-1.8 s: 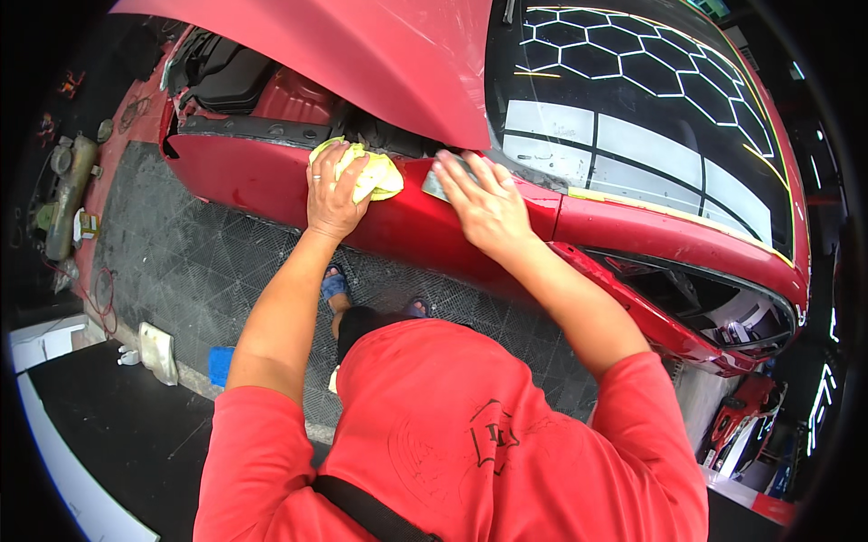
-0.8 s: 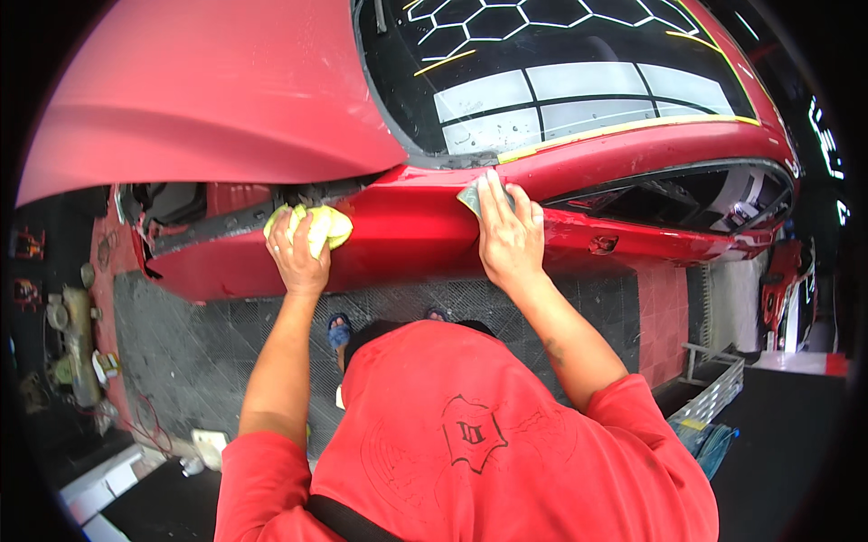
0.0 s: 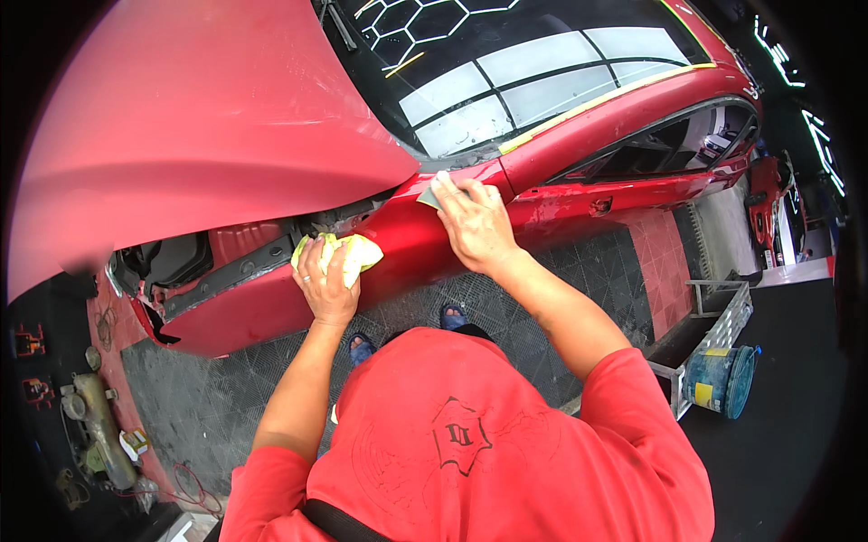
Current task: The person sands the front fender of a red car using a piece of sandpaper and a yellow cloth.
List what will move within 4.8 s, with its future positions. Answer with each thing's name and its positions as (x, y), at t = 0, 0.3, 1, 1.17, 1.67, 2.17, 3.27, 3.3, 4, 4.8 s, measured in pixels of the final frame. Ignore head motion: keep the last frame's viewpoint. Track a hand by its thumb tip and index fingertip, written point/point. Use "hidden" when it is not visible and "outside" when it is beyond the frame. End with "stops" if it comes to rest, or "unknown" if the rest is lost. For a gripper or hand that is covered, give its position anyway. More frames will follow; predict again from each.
yellow cloth: (342, 256) (347, 258) (349, 255) (351, 254) (285, 281) (250, 299) (391, 257) (383, 259) (229, 317) (237, 320)
grey sandpaper piece: (434, 196) (458, 194) (459, 202) (406, 221) (395, 244) (367, 258) (479, 351) (474, 350) (329, 276) (288, 292)
left hand: (350, 266)/(342, 243) (356, 263)/(348, 244) (360, 264)/(351, 243) (353, 273)/(351, 248) (299, 293)/(287, 272) (270, 312)/(251, 292) (411, 279)/(418, 268) (399, 278)/(406, 271) (230, 332)/(242, 336) (236, 332)/(243, 332)
right hand: (448, 212)/(442, 183) (470, 207)/(464, 179) (483, 211)/(452, 189) (441, 226)/(404, 213) (418, 251)/(383, 235) (383, 268)/(350, 250) (484, 354)/(491, 345) (479, 354)/(485, 344) (319, 294)/(330, 257) (283, 303)/(293, 271)

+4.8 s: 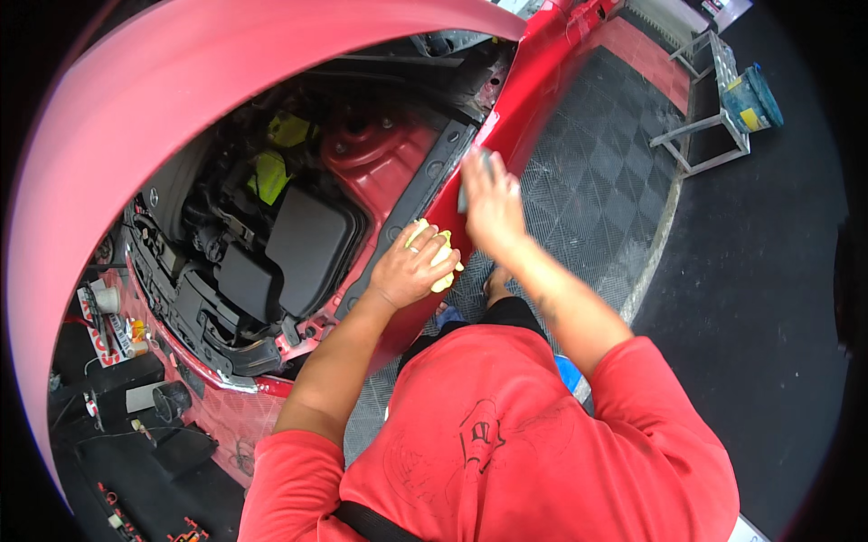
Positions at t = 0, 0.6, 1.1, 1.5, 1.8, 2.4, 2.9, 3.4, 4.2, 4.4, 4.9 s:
yellow cloth: (435, 255) (437, 255) (434, 257) (433, 259) (432, 260) (429, 265) (450, 224) (526, 102) (469, 185) stops
grey sandpaper piece: (472, 182) (509, 126) (486, 158) (503, 136) (506, 127) (512, 118) (533, 88) (602, 136) (517, 87) stops
left hand: (440, 270)/(454, 255) (442, 273)/(456, 255) (439, 269)/(450, 256) (439, 272)/(451, 256) (439, 273)/(449, 259) (436, 276)/(446, 261) (456, 237)/(474, 218) (527, 119)/(542, 103) (467, 208)/(490, 187) stops
right hand: (473, 198)/(466, 157) (524, 143)/(521, 109) (475, 144)/(490, 155) (490, 122)/(509, 131) (492, 113)/(514, 123) (496, 104)/(525, 112) (543, 70)/(550, 88) (599, 128)/(604, 136) (494, 107)/(505, 82) (490, 103)/(502, 76) (493, 111)/(500, 82)

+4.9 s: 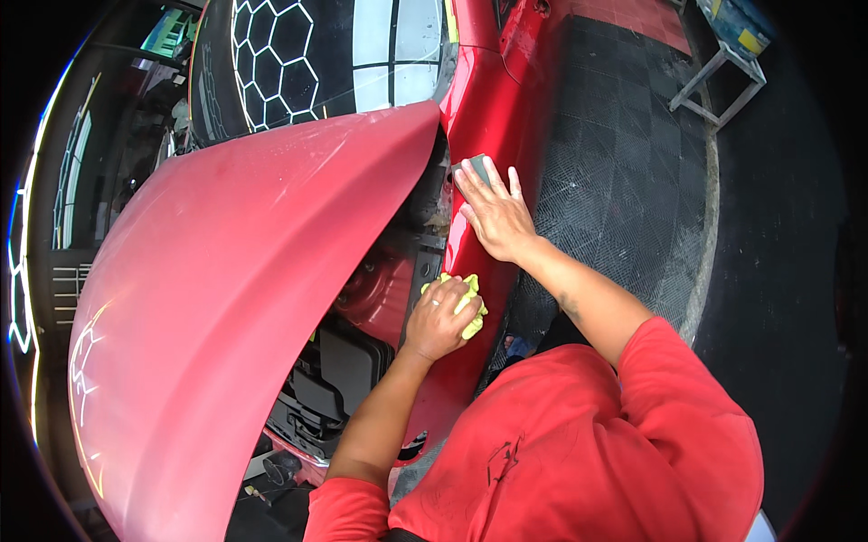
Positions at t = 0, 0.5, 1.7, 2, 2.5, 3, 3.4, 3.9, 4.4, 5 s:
yellow cloth: (461, 304) (460, 304) (459, 308) (461, 308) (459, 309) (465, 303) (462, 298) (459, 302) (459, 306) (477, 176)
grey sandpaper piece: (473, 171) (491, 78) (505, 87) (505, 105) (522, 83) (518, 119) (486, 133) (476, 171) (494, 67) (551, 143)
left hand: (469, 316)/(479, 297) (470, 321)/(476, 304) (472, 322)/(476, 306) (471, 320)/(477, 305) (468, 321)/(474, 307) (472, 316)/(481, 299) (468, 314)/(479, 296) (467, 319)/(475, 301) (471, 320)/(476, 304) (489, 196)/(494, 168)
right hand: (464, 207)/(459, 171) (482, 94)/(492, 74) (490, 112)/(504, 86) (491, 133)/(505, 103) (507, 96)/(514, 76) (494, 145)/(504, 114) (470, 163)/(475, 126) (459, 205)/(464, 165) (470, 84)/(487, 59) (558, 140)/(546, 129)

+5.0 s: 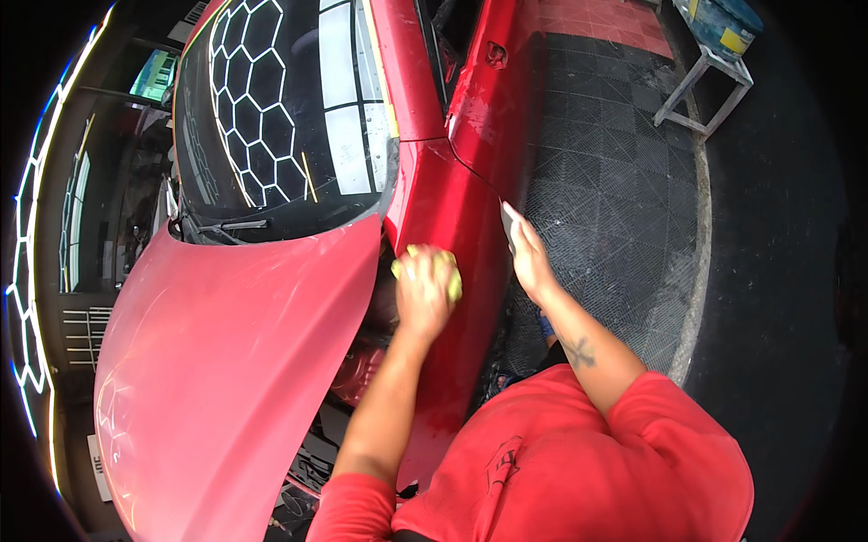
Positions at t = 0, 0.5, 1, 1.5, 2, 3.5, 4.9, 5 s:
yellow cloth: (434, 271) (478, 197) (446, 323) stops
grey sandpaper piece: (509, 222) (562, 265) (426, 199) (424, 188) (414, 191) (445, 157) (428, 163) (443, 156)
left hand: (448, 286)/(449, 263) (478, 207)/(480, 184) (449, 331)/(457, 315) (454, 331)/(458, 313) stops
right hand: (514, 221)/(504, 205) (564, 261)/(557, 248) (413, 225)/(428, 190) (414, 213)/(424, 170) (411, 220)/(412, 179) (448, 190)/(451, 145) (442, 193)/(440, 148) (448, 189)/(449, 144)

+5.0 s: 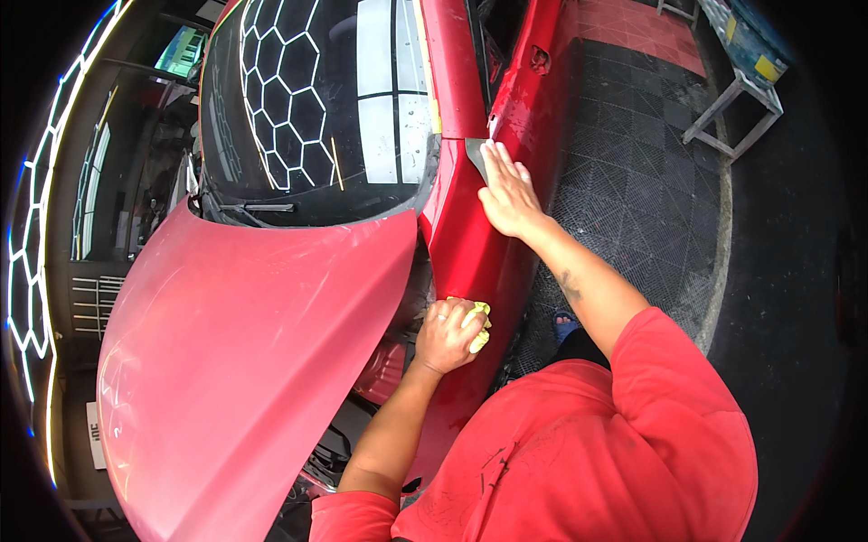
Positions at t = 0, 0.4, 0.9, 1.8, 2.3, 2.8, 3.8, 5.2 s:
yellow cloth: (473, 325) (472, 322) (474, 323) (474, 323) (461, 354) (464, 354) (456, 372) (455, 374)
grey sandpaper piece: (480, 157) (465, 158) (482, 157) (485, 157) (485, 227) (492, 190) (468, 165) (476, 151)
left hand: (476, 336)/(483, 317) (475, 333)/(482, 315) (478, 333)/(484, 317) (476, 331)/(482, 315) (465, 362)/(465, 357) (468, 360)/(467, 356) (464, 381)/(462, 375) (460, 381)/(458, 373)
right hand: (483, 190)/(486, 146) (469, 192)/(472, 146) (489, 192)/(488, 145) (485, 181)/(488, 154) (469, 260)/(482, 223) (469, 209)/(476, 181) (448, 192)/(464, 154) (455, 146)/(485, 137)

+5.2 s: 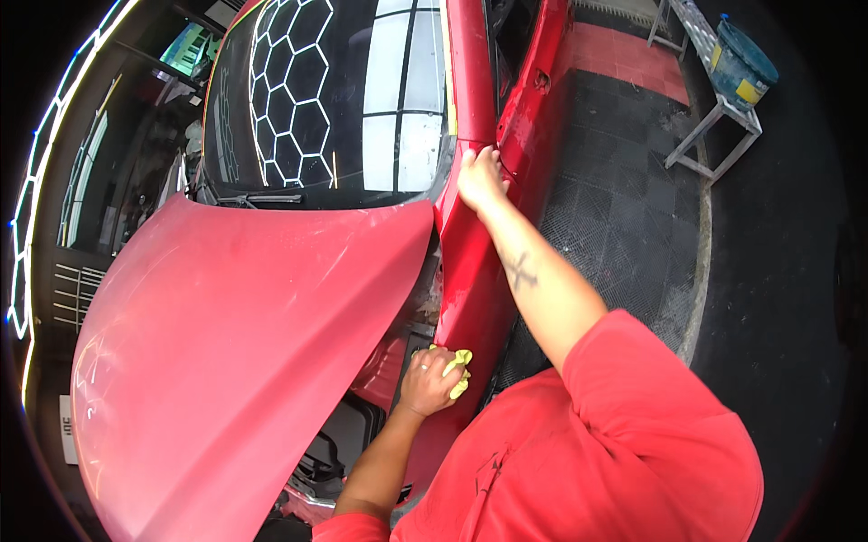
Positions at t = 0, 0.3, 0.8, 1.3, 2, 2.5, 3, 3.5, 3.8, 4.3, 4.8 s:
yellow cloth: (456, 370) (454, 370) (488, 193) (502, 270) (477, 325) (476, 327) (477, 327) stops
grey sandpaper piece: (483, 157) (515, 199) (561, 270) (536, 193) (482, 169) (483, 165) (484, 162) (467, 162) (489, 163) (483, 184) (505, 187)
left hand: (460, 378)/(460, 368) (461, 378)/(461, 368) (491, 201)/(492, 181) (497, 277)/(509, 256) (481, 333)/(486, 320) stops
right hand: (466, 150)/(492, 146) (515, 156)/(519, 149) (562, 280)/(572, 272) (541, 209)/(540, 190) (481, 191)/(489, 158) (484, 186)/(489, 154) (480, 179)/(492, 153) (467, 182)/(479, 153) (495, 187)/(496, 156) (484, 202)/(489, 169) (486, 211)/(489, 185)

